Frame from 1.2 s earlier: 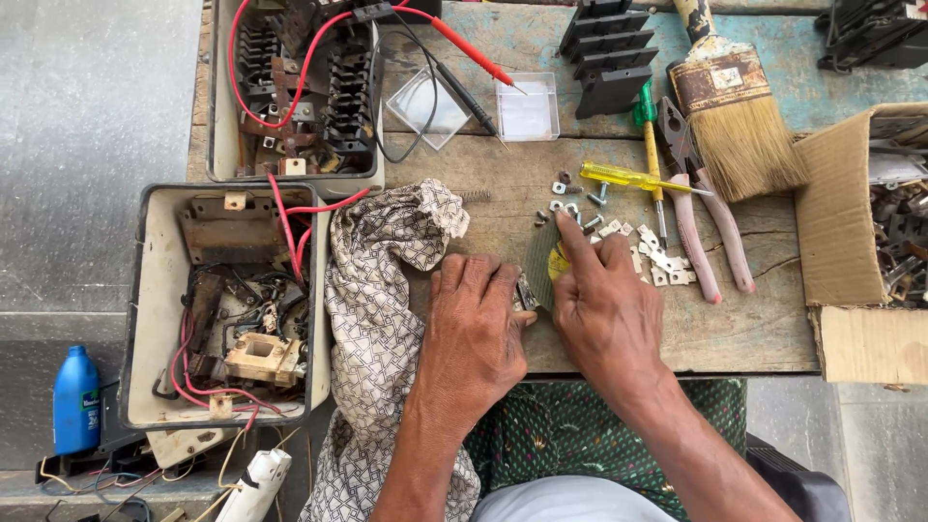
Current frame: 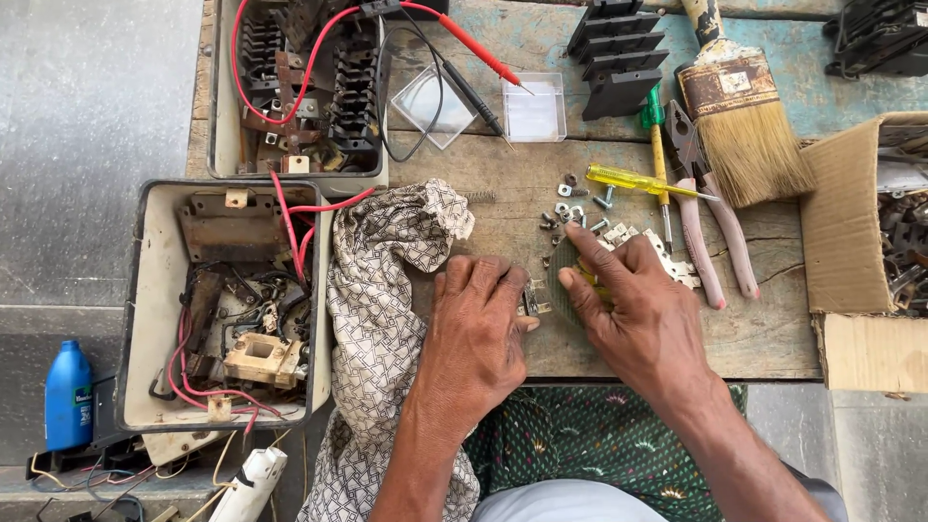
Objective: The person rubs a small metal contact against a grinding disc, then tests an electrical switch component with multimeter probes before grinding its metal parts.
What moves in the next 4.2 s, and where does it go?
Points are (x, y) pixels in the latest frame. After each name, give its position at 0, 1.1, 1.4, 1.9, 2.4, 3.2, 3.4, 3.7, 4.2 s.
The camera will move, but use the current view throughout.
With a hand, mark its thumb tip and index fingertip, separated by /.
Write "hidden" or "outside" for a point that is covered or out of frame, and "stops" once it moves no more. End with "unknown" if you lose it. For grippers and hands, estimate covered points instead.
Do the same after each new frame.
dark grinding disc with yellow label: (593, 286) (573, 272) (570, 269) (581, 278) (627, 292) (595, 299) (587, 298) (576, 297) (570, 299)
right hand: (569, 279)/(572, 228) (551, 272)/(548, 223) (554, 276)/(548, 229) (567, 289)/(558, 239) (609, 281)/(618, 227) (569, 312)/(589, 249) (561, 313)/(579, 251) (551, 309)/(567, 250) (545, 312)/(556, 257)

